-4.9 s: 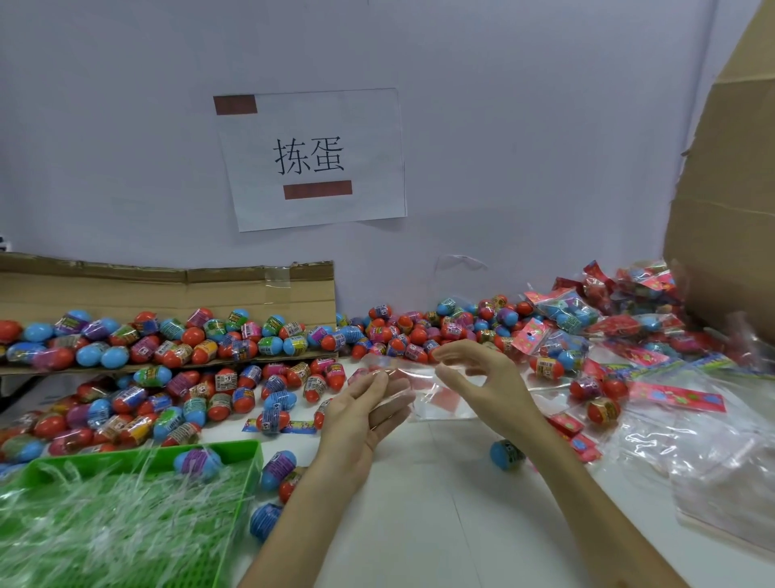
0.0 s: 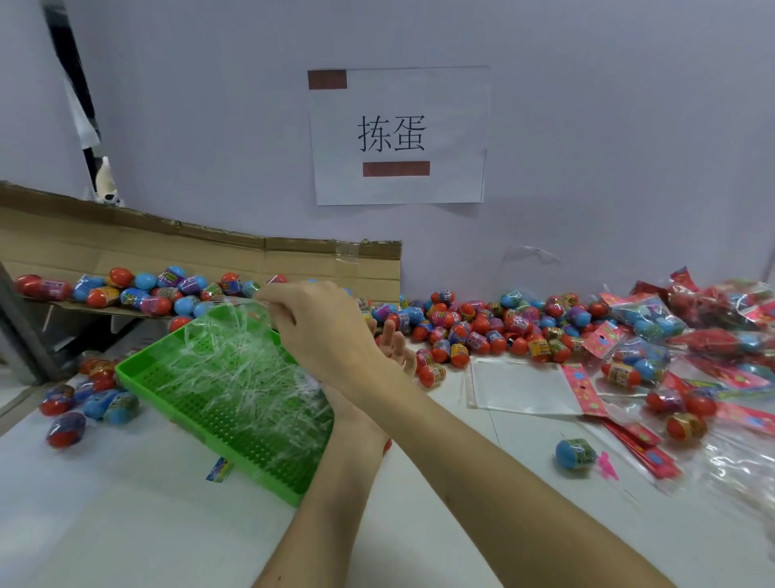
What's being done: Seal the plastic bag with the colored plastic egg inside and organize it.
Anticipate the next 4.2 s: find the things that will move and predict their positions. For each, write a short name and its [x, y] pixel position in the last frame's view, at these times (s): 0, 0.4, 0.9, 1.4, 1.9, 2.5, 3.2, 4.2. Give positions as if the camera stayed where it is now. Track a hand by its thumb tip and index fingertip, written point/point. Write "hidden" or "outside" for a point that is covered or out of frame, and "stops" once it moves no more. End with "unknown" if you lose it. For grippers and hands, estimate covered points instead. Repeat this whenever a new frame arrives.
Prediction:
clear plastic bag with red header: [257, 315] [233, 345] [256, 337] [237, 303] [299, 289] [430, 312] [435, 344] [443, 361]
green plastic tray: hidden hidden hidden [243, 422] [222, 429] [233, 423] stops
blue egg with yellow-green label: [575, 455] [575, 455] [575, 455] [575, 455] [575, 455] [575, 455] [581, 454] [534, 365]
right hand: [282, 296]/[263, 296] [258, 330]/[239, 334] [270, 314]/[260, 333] [258, 260]/[246, 278] [345, 273]/[327, 257] [482, 331]/[476, 300] [550, 438]/[546, 427] [535, 349]/[510, 353]

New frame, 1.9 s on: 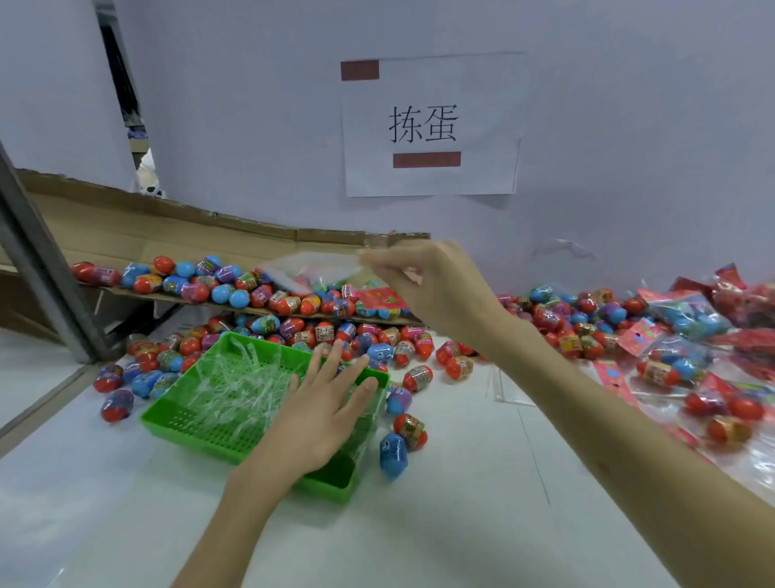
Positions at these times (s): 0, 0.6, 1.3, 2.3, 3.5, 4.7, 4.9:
clear plastic bag with red header: [333, 279] [460, 304] [464, 336] [473, 353] [436, 329] [444, 336] [411, 320]
blue egg with yellow-green label: [609, 453] [609, 453] [617, 451] [569, 358] [554, 353] [495, 347] [467, 331]
left hand: [374, 379]/[370, 348] [426, 306]/[438, 330] [464, 332]/[468, 347] [492, 340]/[471, 378] [464, 334]/[473, 332] [477, 343]/[479, 338] [451, 327]/[447, 316]
right hand: [378, 263]/[360, 247] [513, 325]/[508, 293] [581, 434]/[576, 423] [567, 344]/[541, 348] [533, 359]/[517, 327] [504, 364]/[494, 354] [486, 379]/[472, 343]

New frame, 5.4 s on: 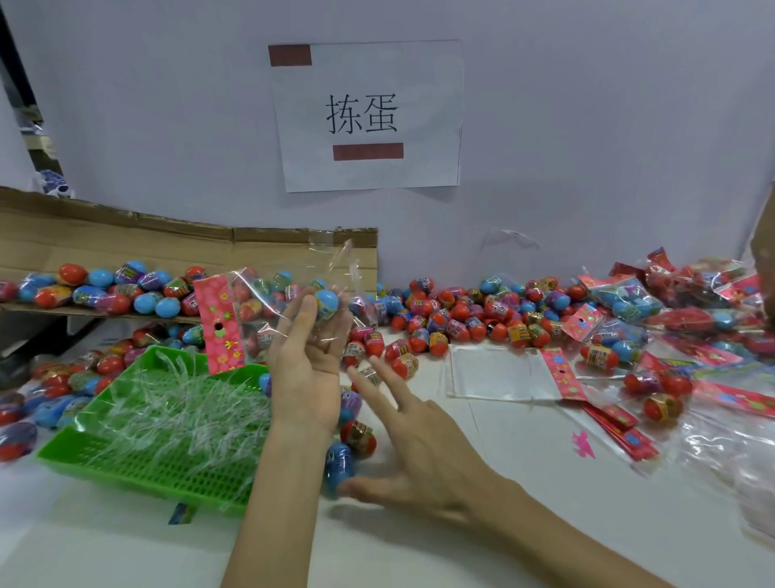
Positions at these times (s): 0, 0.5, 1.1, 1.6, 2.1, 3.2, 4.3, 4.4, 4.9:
clear plastic bag with red header: [281, 313] [290, 314] [291, 314] [308, 319] [377, 326] [388, 342] [385, 352] [382, 350] [401, 347]
blue egg with yellow-green label: [322, 304] [332, 305] [334, 306] [354, 314] [420, 360] [424, 369] [410, 367] [404, 365] [419, 371]
blue egg with blue label: [338, 468] [341, 461] [352, 459] [453, 331] [443, 335] [432, 341] [405, 337] [399, 334] [417, 341]
blue egg with purple label: [348, 406] [348, 406] [354, 423] [415, 365] [469, 313] [459, 326] [437, 342] [430, 340] [445, 350]
red egg with gold label: [357, 439] [357, 441] [373, 442] [476, 335] [473, 345] [485, 346] hidden hidden [466, 328]
left hand: [315, 301]/[318, 289] [324, 302]/[328, 290] [324, 302]/[330, 292] [348, 308]/[354, 297] [416, 340]/[420, 326] [426, 344]/[428, 341] [422, 346]/[433, 342] [415, 341]/[426, 339] [434, 349]/[440, 346]
right hand: [334, 490]/[353, 364] [343, 478]/[341, 437] [361, 467]/[350, 438] [454, 349]/[457, 322] [444, 358]/[454, 322] [458, 353]/[447, 326] [447, 364]/[429, 357] [452, 354]/[438, 339] [470, 331]/[473, 317]

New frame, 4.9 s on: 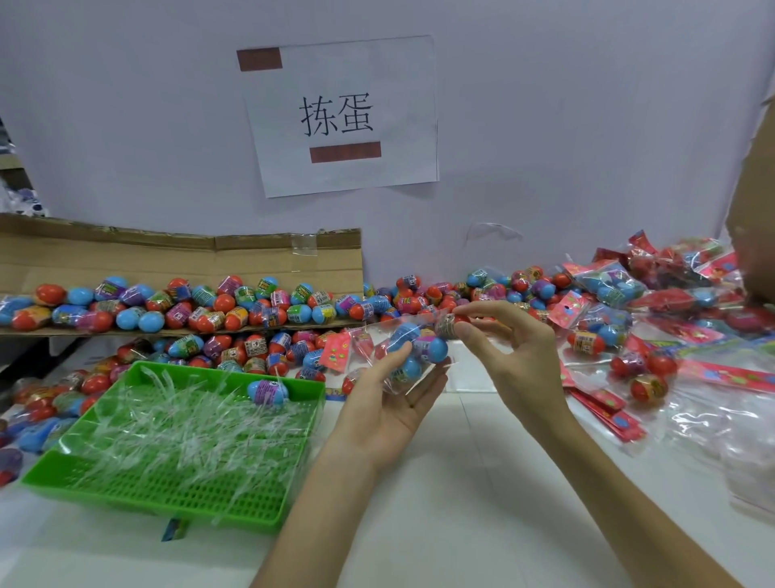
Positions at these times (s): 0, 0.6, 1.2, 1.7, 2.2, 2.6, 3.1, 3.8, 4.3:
clear plastic bag with red header: [387, 347] [379, 350] [382, 352] [378, 357] [366, 347] [378, 359] [372, 349] [355, 350] [349, 350]
blue egg with yellow-green label: [407, 369] [400, 371] [385, 367] [383, 363] [367, 355] [373, 365] [364, 356] [342, 362] [337, 363]
blue egg with blue label: [402, 339] [388, 342] [384, 346] [376, 343] [367, 334] [373, 342] [369, 332] [351, 336] [344, 338]
blue egg with purple label: [430, 347] [424, 356] [422, 363] [419, 366] [406, 359] [411, 366] [396, 364] [380, 374] [374, 371]
red egg with gold label: [448, 324] [419, 335] [416, 335] [410, 336] [399, 328] [398, 334] [397, 331] [382, 341] [372, 336]
left hand: [420, 347]/[427, 342] [417, 348]/[423, 341] [434, 354]/[442, 349] [432, 347]/[444, 343] [405, 338]/[416, 328] [417, 345]/[441, 337] [399, 332]/[431, 330] [384, 336]/[411, 336] [387, 339]/[403, 334]
right hand: [454, 326]/[457, 312] [437, 342]/[430, 332] [431, 350]/[428, 328] [426, 352]/[421, 331] [426, 355]/[419, 318] [427, 355]/[407, 327] [416, 364]/[411, 325] [418, 386]/[378, 358] [436, 373]/[402, 337]

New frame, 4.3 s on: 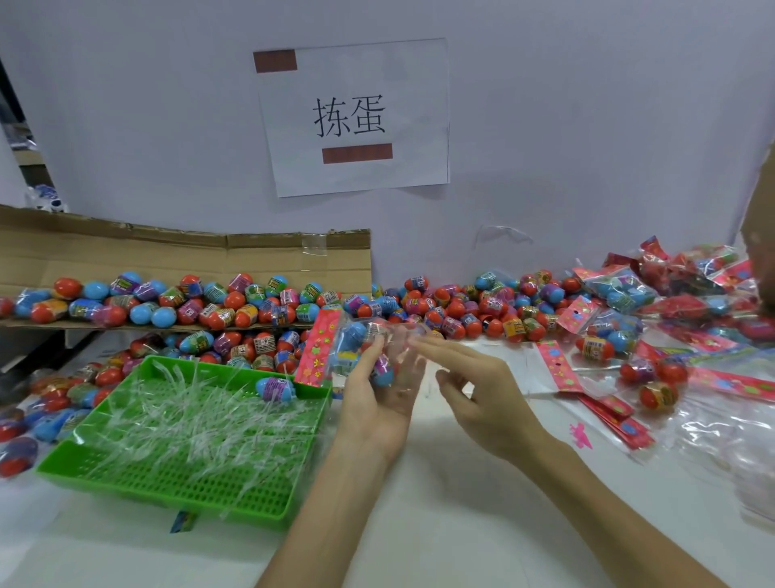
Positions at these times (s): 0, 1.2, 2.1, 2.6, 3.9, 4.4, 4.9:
clear plastic bag with red header: [357, 349] [408, 322] [454, 380] [446, 384] [470, 426] [478, 431] [476, 438]
blue egg with yellow-green label: [345, 361] [397, 338] [473, 389] [464, 398] [487, 430] [488, 435] [489, 438]
blue egg with blue label: [352, 337] [392, 309] [443, 397] [433, 404] [464, 429] [465, 436] [462, 439]
blue egg with purple label: [381, 371] [434, 335] [467, 352] [454, 363] hidden hidden [488, 401]
red egg with gold label: [380, 336] [423, 305] [436, 364] [420, 372] [455, 398] [462, 403] [461, 407]
left hand: [395, 339]/[410, 334] [371, 317]/[409, 314] [426, 341]/[433, 332] [411, 343]/[415, 327] [437, 353]/[451, 337] [446, 356]/[464, 345] [443, 357]/[461, 349]
right hand: [443, 374]/[410, 338] [457, 340]/[468, 342] [473, 306]/[461, 306] [455, 340]/[470, 349] [444, 347]/[446, 334] [452, 345]/[451, 349] [481, 323]/[480, 330]

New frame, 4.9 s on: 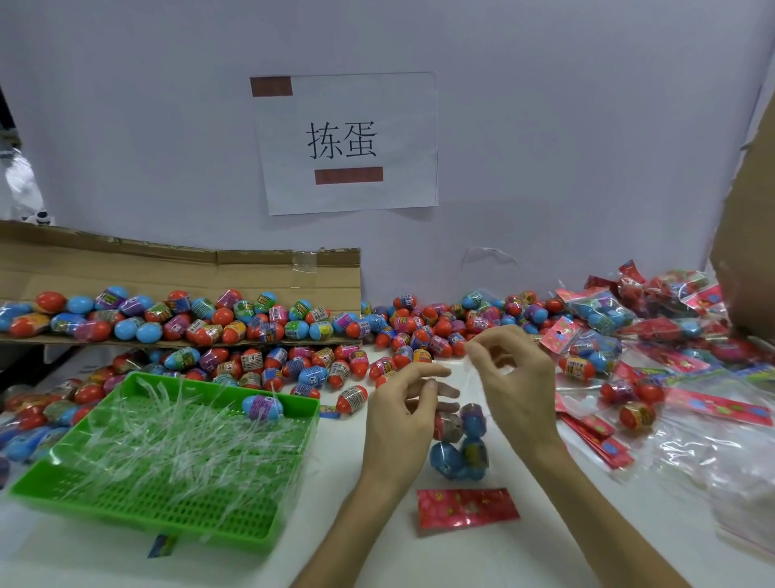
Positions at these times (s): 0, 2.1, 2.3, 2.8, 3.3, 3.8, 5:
clear plastic bag with red header: [461, 458] [427, 444] [421, 430] [424, 420] [441, 407] [446, 406] [463, 419]
blue egg with yellow-green label: [475, 458] [442, 442] [437, 435] [441, 424] [456, 416] [460, 409] [482, 416]
blue egg with blue label: [448, 459] [416, 449] [410, 441] [413, 430] [428, 421] [434, 415] [452, 420]
blue egg with purple label: [473, 421] [434, 408] [432, 401] [435, 393] [449, 382] [452, 376] [467, 384]
red egg with gold label: [447, 427] [406, 419] [403, 411] [403, 399] [418, 389] [421, 385] [439, 387]
left hand: [430, 377]/[448, 369] [392, 386]/[398, 373] [385, 377]/[391, 364] [388, 362]/[390, 354] [415, 363]/[427, 355] [410, 362]/[423, 341] [450, 399]/[438, 381]
right hand: [467, 344]/[466, 350] [363, 312]/[345, 313] [463, 342]/[459, 336] [439, 371]/[432, 374] [454, 358]/[446, 356] [465, 362]/[448, 352] [483, 367]/[497, 380]

